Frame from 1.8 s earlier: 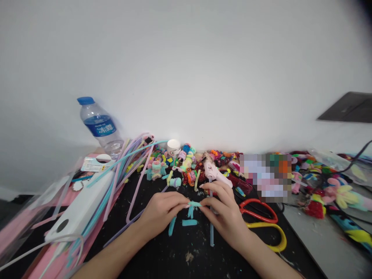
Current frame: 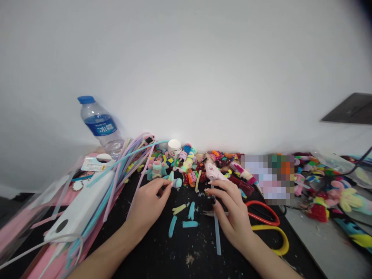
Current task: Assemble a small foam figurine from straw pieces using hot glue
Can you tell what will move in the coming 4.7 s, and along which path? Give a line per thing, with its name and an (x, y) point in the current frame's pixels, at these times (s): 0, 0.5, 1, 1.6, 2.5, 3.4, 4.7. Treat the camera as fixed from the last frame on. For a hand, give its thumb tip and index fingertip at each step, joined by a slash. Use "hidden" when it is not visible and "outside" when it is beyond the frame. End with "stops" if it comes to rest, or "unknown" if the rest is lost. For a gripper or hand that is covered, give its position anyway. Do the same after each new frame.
folded light-blue pipe cleaner piece: (192, 211) (192, 211) (192, 211) (192, 211) (187, 213) (193, 210) (200, 219)
left hand: (171, 185)/(171, 187) (166, 184)/(168, 184) (168, 183)/(165, 188) (189, 214)/(200, 206) (189, 212)/(189, 213) (187, 198)/(187, 195) (197, 219)/(196, 219)
right hand: (217, 199)/(208, 192) (217, 200)/(207, 193) (217, 200)/(208, 193) (217, 200)/(208, 192) (216, 201)/(206, 194) (206, 208)/(200, 211) (213, 208)/(207, 213)

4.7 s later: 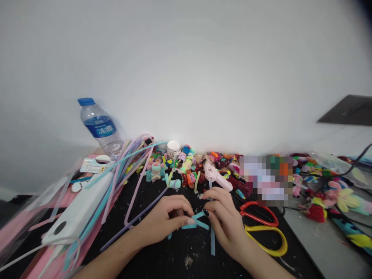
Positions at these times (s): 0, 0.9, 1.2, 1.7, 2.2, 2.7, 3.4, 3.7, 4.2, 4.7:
folded light-blue pipe cleaner piece: (198, 219) (181, 184) (180, 182) (181, 184) (183, 186) (184, 186) (182, 184) (182, 184) stops
pink hot glue gun: (213, 174) (213, 174) (224, 176) (215, 199) (212, 201) (212, 201) (213, 200) (213, 199) (214, 197) (215, 195)
left hand: (195, 220)/(195, 220) (175, 188)/(178, 193) (173, 186)/(175, 193) (174, 189)/(176, 198) (175, 190)/(178, 200) (176, 191)/(179, 200) (174, 190)/(177, 198) (173, 190)/(176, 198) (172, 189)/(175, 196) (171, 188)/(174, 197)
right hand: (212, 209)/(206, 213) (222, 184)/(218, 172) (224, 187)/(226, 170) (210, 204)/(214, 207) (209, 207)/(214, 209) (208, 208)/(215, 209) (208, 205)/(213, 207) (210, 204)/(213, 206) (209, 202)/(217, 206) (210, 200)/(219, 205)

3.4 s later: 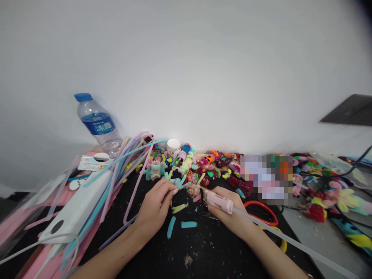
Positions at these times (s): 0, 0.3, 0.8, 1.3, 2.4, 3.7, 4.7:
folded light-blue pipe cleaner piece: (182, 184) (182, 184) (181, 182) (180, 181) (185, 186) (197, 205) (195, 209)
pink hot glue gun: (213, 199) (213, 198) (214, 197) (215, 194) (216, 171) stops
left hand: (174, 189)/(177, 198) (173, 189)/(176, 198) (171, 188)/(175, 196) (171, 187)/(174, 196) (178, 190)/(179, 198) (187, 204)/(191, 213) (188, 210)/(191, 209)
right hand: (208, 205)/(213, 206) (210, 204)/(213, 205) (209, 202)/(217, 206) (210, 200)/(219, 205) (227, 186)/(228, 166) (208, 204)/(202, 201) (205, 208)/(200, 206)

